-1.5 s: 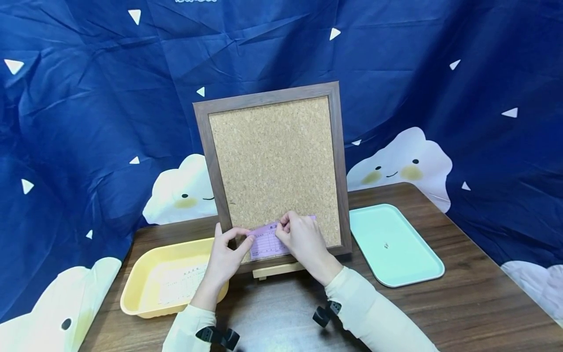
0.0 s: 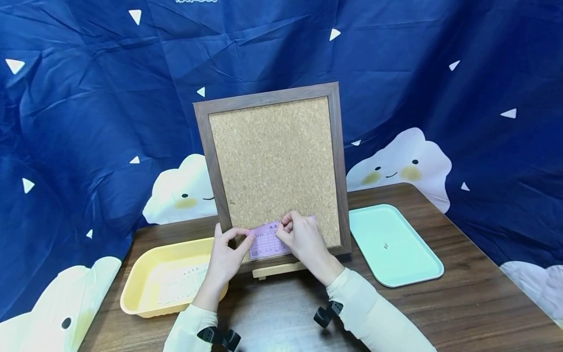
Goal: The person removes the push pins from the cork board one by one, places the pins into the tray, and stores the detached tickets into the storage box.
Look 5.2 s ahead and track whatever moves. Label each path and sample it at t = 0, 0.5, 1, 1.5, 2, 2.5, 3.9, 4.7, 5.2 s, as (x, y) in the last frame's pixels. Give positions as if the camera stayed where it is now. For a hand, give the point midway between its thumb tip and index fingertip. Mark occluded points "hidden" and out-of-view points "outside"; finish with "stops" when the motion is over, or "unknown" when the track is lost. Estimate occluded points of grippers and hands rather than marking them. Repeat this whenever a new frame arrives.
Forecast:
pink paper ticket: (282, 238) (282, 237) (283, 238) (282, 238) (278, 235) (270, 233) (256, 231) (250, 230) (246, 231)
small metal push pin: (279, 223) (280, 224) (282, 225) (283, 225) (284, 225) (288, 224) (299, 219) (308, 215) (315, 213)
left hand: (260, 236) (260, 236) (260, 235) (260, 235) (253, 233) (248, 233) (230, 232) (223, 228) (220, 228)
right hand: (289, 226) (290, 226) (291, 227) (292, 228) (292, 228) (297, 228) (308, 219) (316, 216) (324, 215)

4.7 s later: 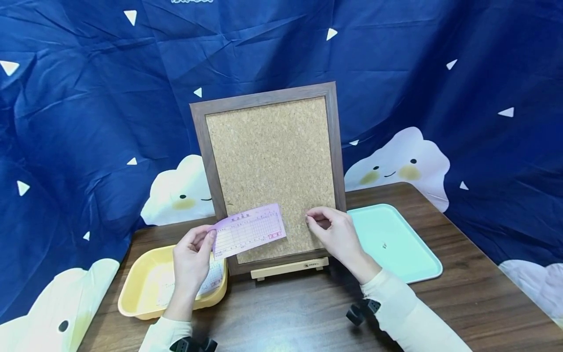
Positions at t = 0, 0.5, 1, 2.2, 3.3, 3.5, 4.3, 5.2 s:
pink paper ticket: (248, 231) (244, 232) (238, 233) (229, 237) (217, 243) (214, 244) (198, 248) (191, 253)
small metal push pin: (306, 215) (313, 214) (318, 213) (334, 215) (350, 215) (352, 216) (364, 216) (371, 218)
left hand: (220, 229) (217, 229) (209, 230) (199, 232) (187, 239) (184, 241) (168, 245) (160, 251)
right hand: (314, 217) (322, 215) (326, 214) (343, 216) (359, 216) (362, 216) (374, 216) (381, 217)

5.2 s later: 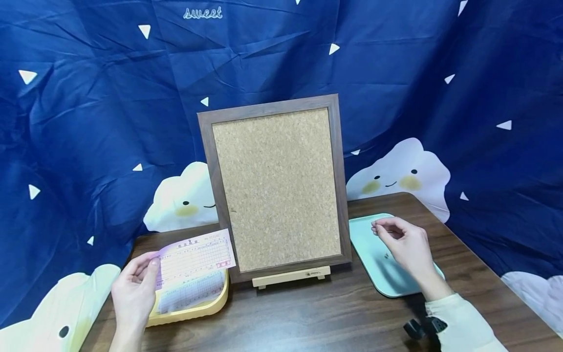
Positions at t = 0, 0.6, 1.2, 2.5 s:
pink paper ticket: (194, 258) (188, 263) (180, 266) (180, 279)
small metal push pin: (373, 226) (382, 230) (386, 235) (390, 247)
left hand: (163, 255) (159, 259) (152, 264) (155, 273)
right hand: (382, 225) (391, 229) (395, 234) (399, 247)

